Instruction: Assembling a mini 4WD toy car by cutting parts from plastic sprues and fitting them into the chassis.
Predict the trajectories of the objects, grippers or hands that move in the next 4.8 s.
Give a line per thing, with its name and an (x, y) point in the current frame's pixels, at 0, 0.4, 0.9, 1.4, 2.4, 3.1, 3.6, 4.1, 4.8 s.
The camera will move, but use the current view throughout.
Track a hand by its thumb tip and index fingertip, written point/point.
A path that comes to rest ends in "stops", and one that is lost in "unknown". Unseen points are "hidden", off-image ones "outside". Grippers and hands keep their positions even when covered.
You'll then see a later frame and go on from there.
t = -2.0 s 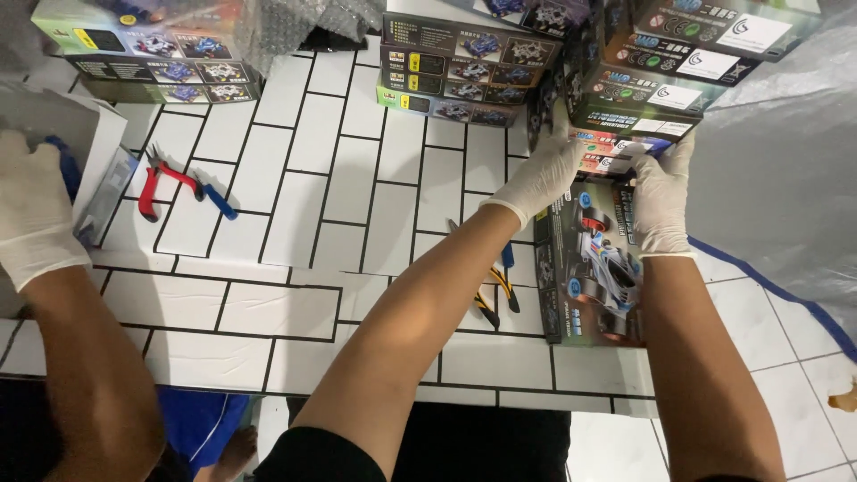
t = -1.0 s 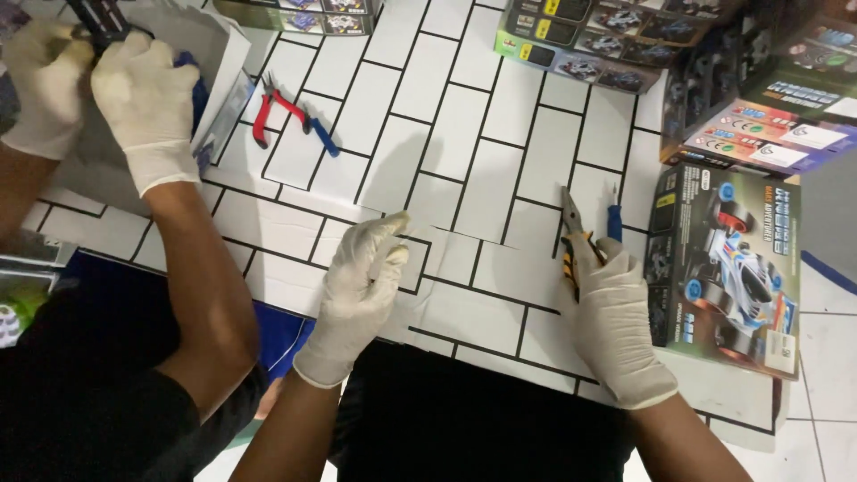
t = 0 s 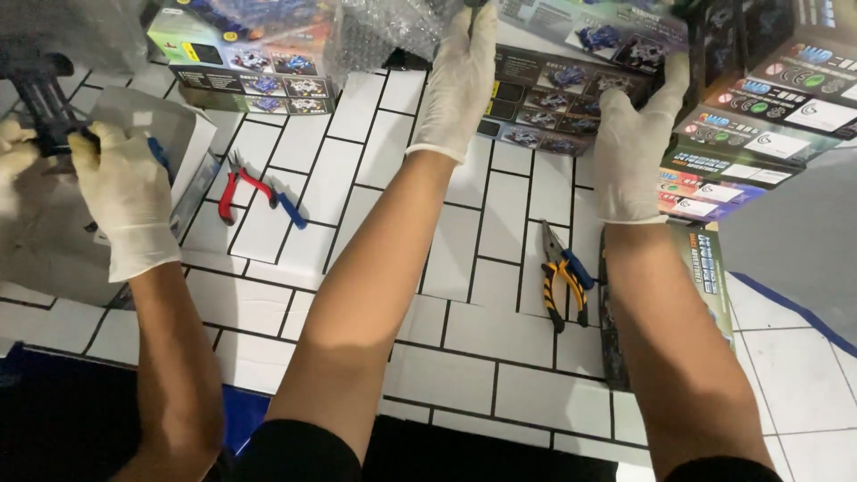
box lid with blue race car picture: (589, 27) (597, 19) (590, 13) (581, 12) (469, 258) (457, 307) (484, 279) (456, 184) (456, 207)
gray cardboard box tray: hidden hidden hidden hidden (468, 268) (457, 313) (449, 321) stops
left hand: (491, 12)/(464, 4) outside outside/(503, 21) outside/(457, 16) (374, 288)/(374, 259) (367, 349)/(357, 324) (372, 301)/(383, 307) (377, 206)/(379, 214) (380, 233)/(375, 228)
right hand: (617, 95)/(677, 51) (615, 87)/(693, 52) (617, 83)/(691, 59) (617, 70)/(679, 38) (555, 309)/(562, 281) (538, 356)/(545, 328) (589, 319)/(587, 292) (527, 224)/(545, 200) (523, 246)/(546, 221)

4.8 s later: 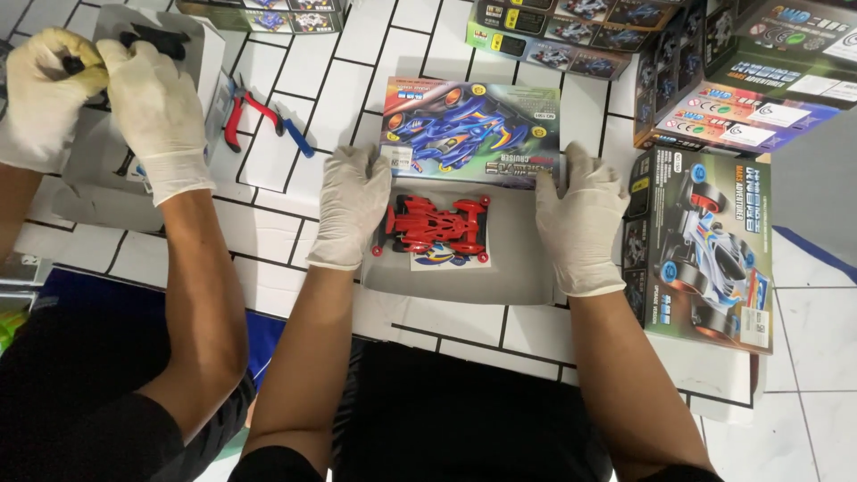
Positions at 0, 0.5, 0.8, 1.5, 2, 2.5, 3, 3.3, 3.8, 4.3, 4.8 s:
red toy car body shell: (435, 225) (443, 228) (446, 225) (444, 215) (471, 239) (478, 241) (452, 237) (463, 243) (445, 236) (463, 244) (474, 242)
black toy car chassis: (433, 230) (444, 232) (447, 229) (442, 213) (463, 232) (466, 237) (440, 233) (451, 236) (432, 231) (455, 242) (458, 239)
small red guide roller: (482, 257) (488, 236) (493, 221) (507, 173) hidden hidden hidden hidden hidden (485, 214) (463, 198)
small red guide roller: (376, 250) hidden hidden hidden hidden hidden hidden hidden (440, 287) (435, 322) (459, 317)
left hand: (388, 162)/(383, 159) (440, 237)/(439, 201) (442, 236)/(440, 201) (471, 229)/(459, 192) (472, 244)/(457, 231) (477, 257)/(477, 203) (456, 247)/(456, 186) (463, 257)/(471, 197) (463, 242)/(460, 187) (491, 228)/(486, 218) (470, 208)/(475, 190)
right hand: (543, 179)/(570, 152) (467, 266)/(481, 228) (470, 262)/(478, 226) (509, 203)/(524, 183) (506, 196)/(507, 202) (491, 200)/(495, 201) (487, 220)/(481, 211) (475, 209)/(485, 194) (482, 213)/(491, 207) (484, 218)/(487, 207) (447, 203)/(456, 195)

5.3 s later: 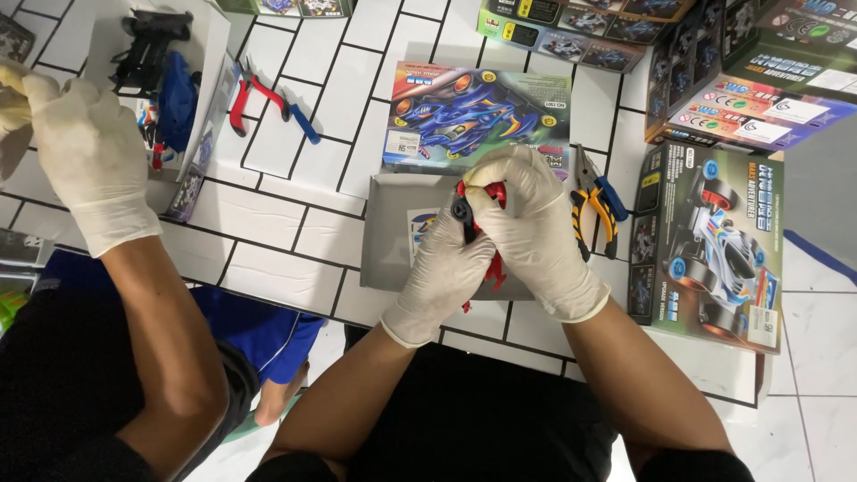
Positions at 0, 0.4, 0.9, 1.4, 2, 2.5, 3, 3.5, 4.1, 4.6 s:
red toy car body shell: (486, 225) (430, 220) (391, 223) (473, 216) (464, 192) (441, 191) (435, 192) (442, 192) (442, 186) (435, 170)
black toy car chassis: (470, 224) (425, 225) (386, 230) (465, 216) (454, 194) (437, 199) (432, 199) (439, 199) (438, 194) (430, 178)
small red guide roller: (456, 170) (441, 159) (467, 174) (497, 190) (515, 163) hidden hidden hidden hidden hidden
small red guide roller: (466, 305) (415, 299) (389, 301) hidden hidden (431, 264) (435, 267) (448, 263) (443, 260) hidden
small black wheel hub: hidden hidden (344, 204) (447, 209) (439, 190) (393, 163) (386, 170) (396, 170) (395, 166) (385, 165)
left hand: (489, 193)/(494, 176) (445, 207)/(437, 196) (402, 203)/(398, 196) (496, 208)/(487, 199) (476, 198)/(467, 175) (445, 156)/(432, 160) (434, 163)/(437, 165) (440, 163)/(441, 166) (448, 158)/(445, 157) (437, 141)/(431, 142)
right hand: (463, 186)/(469, 184) (499, 201)/(497, 191) (501, 216)/(496, 206) (479, 210)/(492, 169) (500, 175)/(513, 158) (496, 209)/(489, 206) (483, 231)/(483, 229) (492, 228)/(494, 227) (484, 225)/(473, 213) (467, 247)/(463, 238)

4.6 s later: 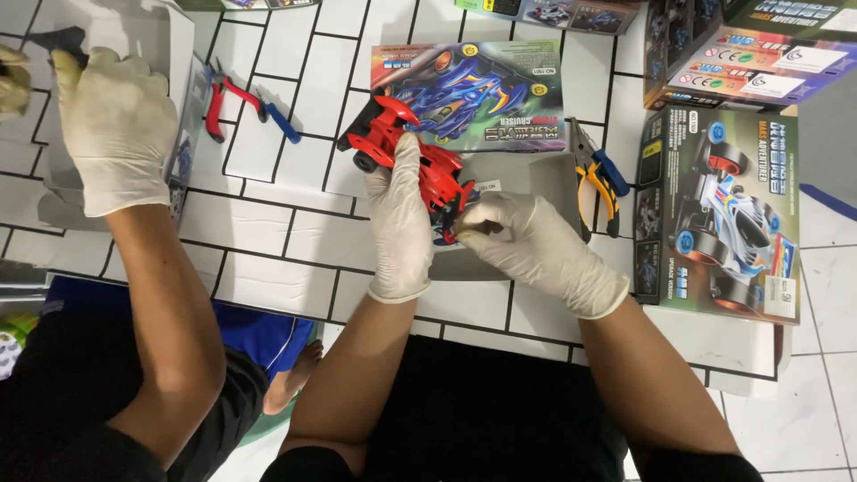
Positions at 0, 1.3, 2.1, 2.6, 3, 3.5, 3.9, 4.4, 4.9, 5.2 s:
red toy car body shell: (418, 161) (407, 150) (427, 161) (426, 162) (424, 167) (399, 154) (415, 174) (437, 169) (435, 178) (434, 179)
black toy car chassis: (414, 170) (403, 160) (420, 171) (421, 171) (419, 176) (394, 162) (411, 182) (431, 194) stops
small black wheel hub: (364, 161) (352, 160) (364, 166) (367, 167) (364, 171) (340, 167) (359, 160) hidden hidden hidden
small black body clip: hidden hidden hidden hidden hidden hidden (480, 198) (476, 252) stops
left hand: (417, 130)/(411, 131) (394, 129)/(392, 125) (397, 137)/(397, 144) (405, 135)/(402, 143) (399, 134)/(400, 144) (375, 131)/(377, 144) (403, 135)/(404, 139) (421, 126)/(427, 133) (363, 137)/(433, 142) (370, 136)/(436, 143)
right hand: (460, 239)/(454, 230) (470, 241)/(469, 223) (460, 208)/(482, 188) (462, 199)/(483, 190) (465, 198)/(483, 191) (480, 192)/(492, 183) (470, 209)/(467, 170) (478, 199)/(474, 180) (478, 206)/(472, 199) (478, 206)/(475, 208)

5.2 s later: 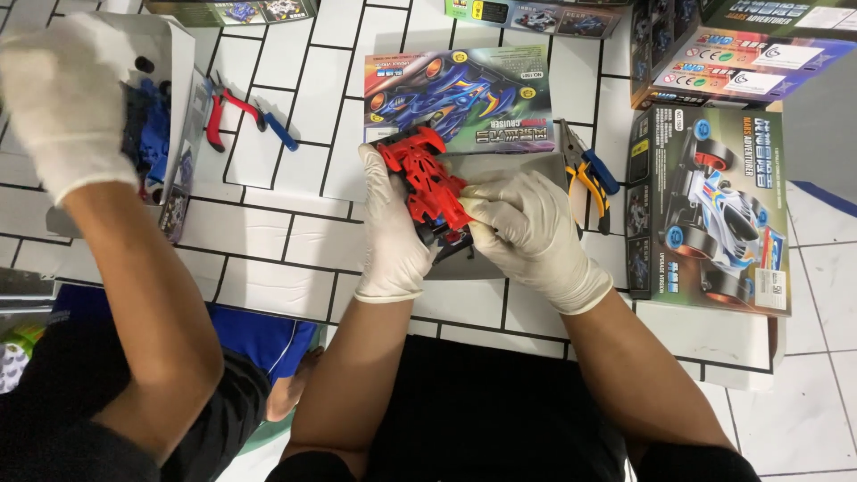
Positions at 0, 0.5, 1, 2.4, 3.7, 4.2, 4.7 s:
red toy car body shell: (426, 181) (470, 178) (474, 202) (491, 188) stops
black toy car chassis: (424, 197) (395, 185) (366, 186) (406, 178) (428, 182) (468, 207) (486, 225)
black wheel with metal axle: hidden hidden (378, 137) (421, 135) (449, 140) (509, 160) (517, 172)
left hand: (364, 140)/(429, 146) (331, 137)/(401, 137) (303, 136)/(368, 138) (340, 128)/(387, 146) (372, 118)/(419, 146) (419, 149)/(428, 138) (477, 161)/(486, 156)
right hand: (469, 205)/(465, 207) (515, 191)/(514, 183) (525, 198)/(507, 182) outside (740, 215)/(765, 207) (489, 155)/(484, 152) (507, 174)/(497, 190)

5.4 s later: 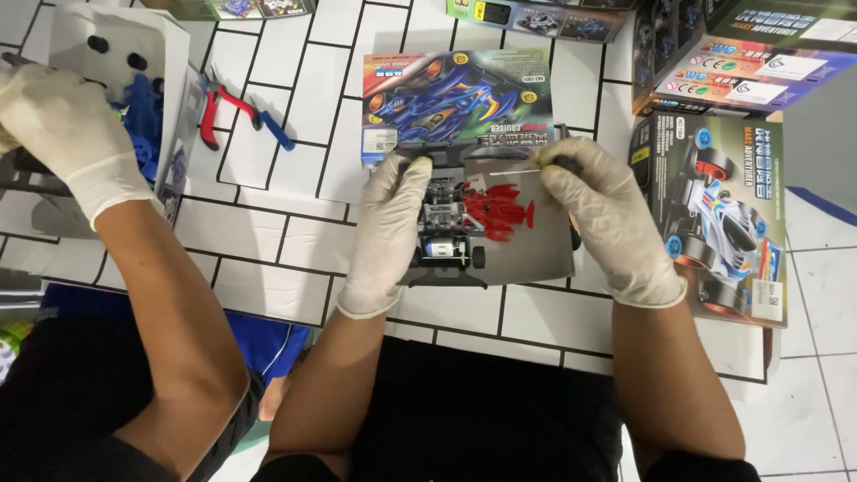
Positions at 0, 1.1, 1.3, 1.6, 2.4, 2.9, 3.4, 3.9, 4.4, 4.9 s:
black toy car chassis: (443, 217) (509, 225) (494, 218) (494, 218) (494, 218) (494, 218) (494, 218) (494, 218) (494, 218) hidden
black wheel with metal axle: (560, 165) (536, 203) (533, 203) (536, 201) (536, 201) (536, 201) (536, 201) (536, 201) (536, 201) hidden
small black wheel hub: (404, 167) hidden hidden (470, 187) (467, 206) (454, 217) (447, 220) (445, 216) (440, 215) (409, 213)
small black rubber tire: hidden hidden hidden (470, 187) (467, 207) (455, 220) (448, 222) (446, 220) (444, 220) (439, 217)
left hand: (431, 152)/(443, 147) (446, 173)/(455, 156) (452, 175)/(449, 146) (466, 187)/(470, 171) (463, 199)/(476, 185) (443, 209)/(464, 201) (433, 211)/(453, 206) (429, 209)/(451, 202) (425, 204)/(450, 191) (420, 214)/(457, 196)
right hand: (545, 169)/(538, 161) (518, 184)/(529, 178) (524, 188)/(535, 187) (546, 171)/(545, 170) (476, 216)/(473, 198) (458, 225)/(454, 214) (451, 231)/(448, 222) (448, 222)/(444, 212) (451, 223)/(441, 208) (471, 208)/(460, 192)

